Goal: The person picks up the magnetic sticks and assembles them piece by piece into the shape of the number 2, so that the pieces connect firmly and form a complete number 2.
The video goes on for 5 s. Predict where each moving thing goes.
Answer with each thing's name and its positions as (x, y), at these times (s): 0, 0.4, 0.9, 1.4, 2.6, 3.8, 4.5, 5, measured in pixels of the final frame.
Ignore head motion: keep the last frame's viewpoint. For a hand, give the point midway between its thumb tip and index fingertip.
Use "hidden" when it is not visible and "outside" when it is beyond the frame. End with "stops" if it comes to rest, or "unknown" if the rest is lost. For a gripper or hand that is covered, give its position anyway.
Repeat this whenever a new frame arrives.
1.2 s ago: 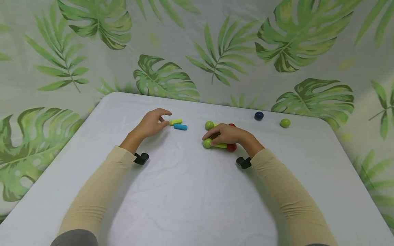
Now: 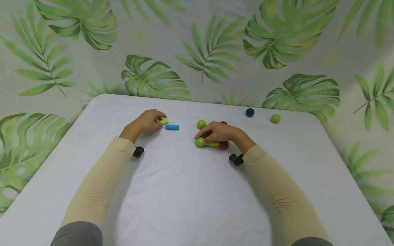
yellow-green magnetic stick: (163, 122) (159, 123) (165, 141) (186, 154) (195, 153) (196, 152) stops
left hand: (167, 121) (162, 121) (170, 140) (191, 151) (198, 151) stops

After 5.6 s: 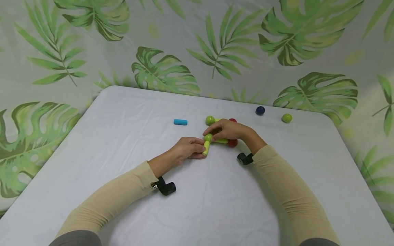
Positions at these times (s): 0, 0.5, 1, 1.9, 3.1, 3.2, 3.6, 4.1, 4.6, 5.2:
left hand: (209, 146) (208, 145) (205, 147) (206, 152) (201, 138) (202, 136) (207, 134) (213, 138) stops
right hand: (210, 138) (210, 137) (210, 136) (211, 138) (239, 139) (247, 140) (266, 142) (274, 142) (280, 141) (275, 130)

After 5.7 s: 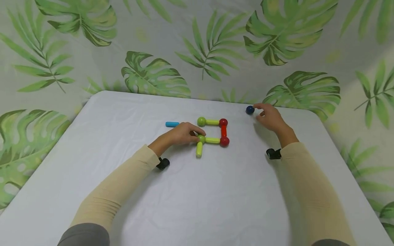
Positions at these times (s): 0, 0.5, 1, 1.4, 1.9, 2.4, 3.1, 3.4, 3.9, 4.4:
dark blue magnetic ball: (250, 110) (250, 110) (251, 112) (253, 114) (254, 118) (255, 145) (216, 164) (208, 164) (205, 159) (203, 161)
right hand: (256, 112) (253, 108) (251, 112) (253, 114) (255, 120) (256, 146) (218, 164) (211, 165) (207, 161) (206, 162)

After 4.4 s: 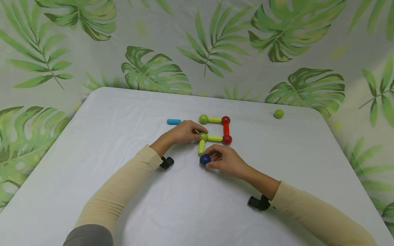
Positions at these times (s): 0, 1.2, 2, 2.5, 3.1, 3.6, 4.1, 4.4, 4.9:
dark blue magnetic ball: (205, 160) (200, 160) (197, 158) stops
left hand: (207, 136) (207, 136) (206, 135) (206, 135) (206, 135) (183, 119) (180, 120) (180, 123) (179, 128)
right hand: (208, 160) (206, 158) (228, 140) stops

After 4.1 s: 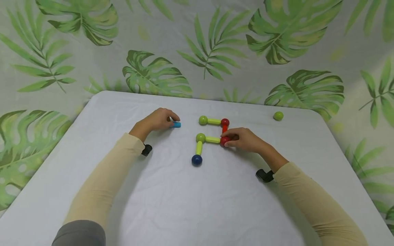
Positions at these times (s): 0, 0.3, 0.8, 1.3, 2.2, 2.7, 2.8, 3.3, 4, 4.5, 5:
light blue magnetic stick: (175, 124) (175, 127) (172, 130) (174, 129) (190, 141) (204, 145) (207, 146) (212, 151) (211, 159) stops
left hand: (180, 122) (180, 125) (179, 130) (180, 128) (197, 141) (211, 145) (214, 145) (219, 151) (219, 158) (218, 160) (217, 161)

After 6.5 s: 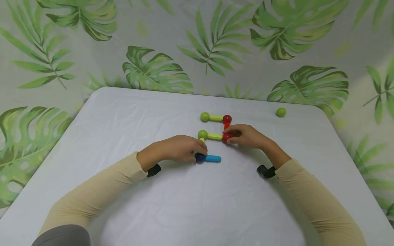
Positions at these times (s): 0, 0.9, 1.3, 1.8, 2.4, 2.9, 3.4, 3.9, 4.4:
green magnetic ball: (281, 112) (281, 112) (281, 112) (281, 112) (281, 112) (281, 112) (282, 115) (281, 116) (275, 120)
right hand: (227, 137) (227, 138) (227, 137) (229, 135) (292, 104) (287, 109) (283, 113) (281, 115) (275, 120)

